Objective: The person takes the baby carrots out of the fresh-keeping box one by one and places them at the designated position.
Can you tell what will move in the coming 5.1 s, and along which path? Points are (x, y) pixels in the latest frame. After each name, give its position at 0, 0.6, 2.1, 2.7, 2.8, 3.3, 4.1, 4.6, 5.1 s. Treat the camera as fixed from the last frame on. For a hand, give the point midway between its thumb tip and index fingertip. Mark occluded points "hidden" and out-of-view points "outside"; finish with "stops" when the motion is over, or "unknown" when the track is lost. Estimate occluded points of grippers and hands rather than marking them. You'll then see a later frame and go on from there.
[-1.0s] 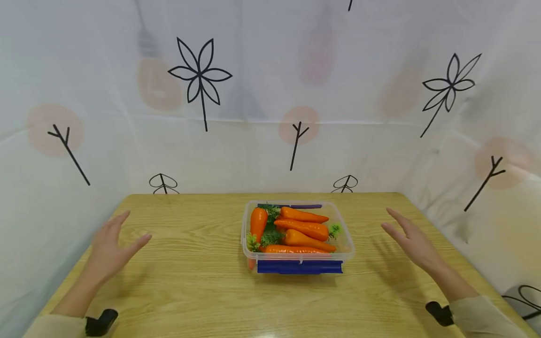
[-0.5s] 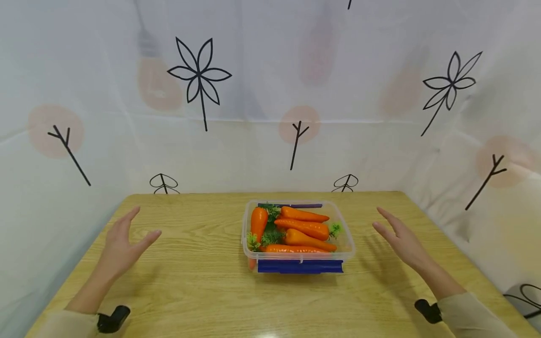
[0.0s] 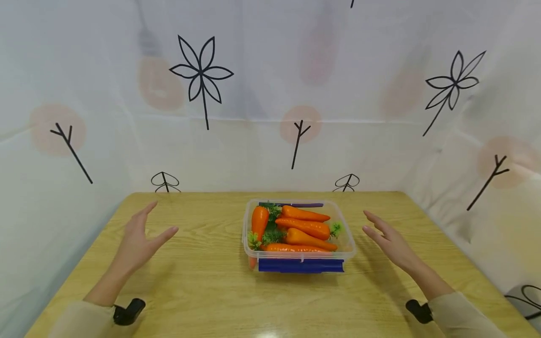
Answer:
orange carrot with green top: (259, 225) (259, 225) (259, 225) (259, 225) (259, 225) (259, 225) (265, 224) (267, 221) (264, 208)
left hand: (171, 215) (194, 210) (251, 204) (264, 200) (267, 200) (285, 203) (281, 212) (282, 211) (274, 189)
right hand: (373, 221) (359, 222) (353, 226) stops

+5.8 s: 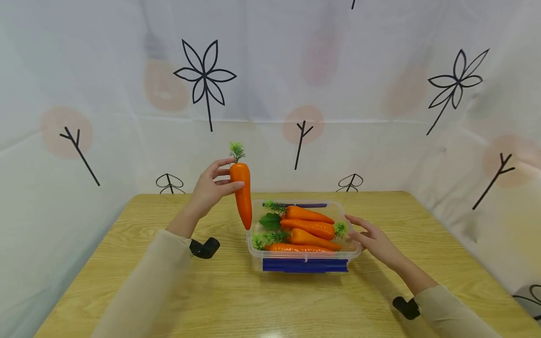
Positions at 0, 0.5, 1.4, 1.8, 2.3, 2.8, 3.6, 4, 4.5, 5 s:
orange carrot with green top: (243, 193) (223, 203) (216, 221) (218, 228) (223, 234) stops
left hand: (246, 172) (227, 181) (220, 200) (222, 207) (227, 213) (228, 216) (228, 218) (227, 217) (222, 215) (219, 208)

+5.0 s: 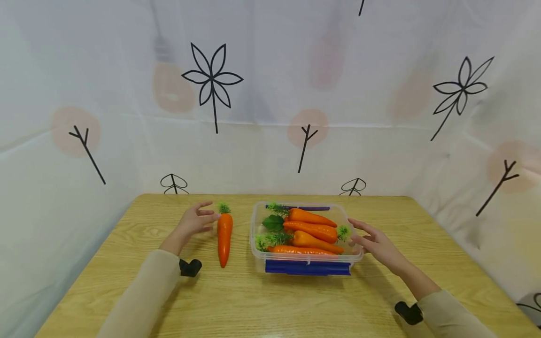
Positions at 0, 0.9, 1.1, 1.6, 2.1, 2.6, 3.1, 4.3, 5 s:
left hand: (223, 208) (234, 199) (240, 198) (253, 195) (267, 191) (282, 188) (297, 188) (320, 223) (317, 227)

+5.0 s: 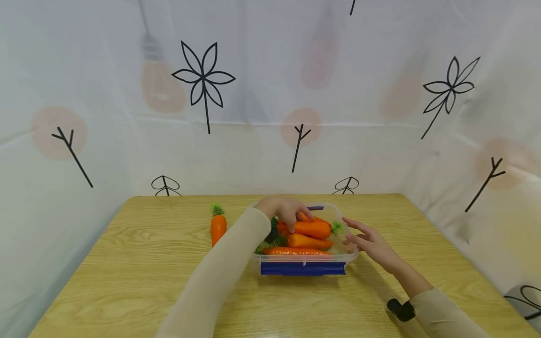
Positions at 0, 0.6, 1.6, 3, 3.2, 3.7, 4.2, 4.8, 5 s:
orange carrot with green top: (308, 228) (310, 233) (291, 209) (219, 189) (208, 196) (198, 208) (194, 221) (199, 236) (203, 238)
left hand: (312, 226) (320, 234) (298, 210) (226, 192) (217, 195) (205, 204) (195, 216) (203, 230) (207, 232)

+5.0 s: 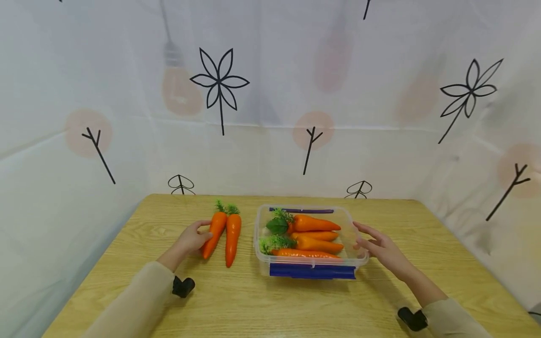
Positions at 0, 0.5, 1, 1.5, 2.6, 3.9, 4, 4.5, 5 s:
left hand: (218, 230) (218, 230) (213, 213) (229, 200) (257, 186) (307, 190) (310, 191) (319, 206) (317, 215)

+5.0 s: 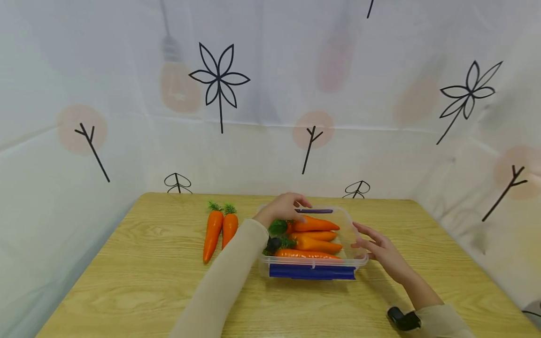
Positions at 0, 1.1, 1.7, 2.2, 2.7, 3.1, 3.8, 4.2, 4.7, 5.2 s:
orange carrot with green top: (314, 223) (315, 218) (308, 200) (292, 188) (272, 182) (256, 183) (224, 192) (205, 199) (195, 212) (193, 227)
left hand: (317, 216) (316, 220) (310, 206) (294, 196) (276, 191) (262, 193) (229, 200) (210, 207) (199, 220) (198, 232)

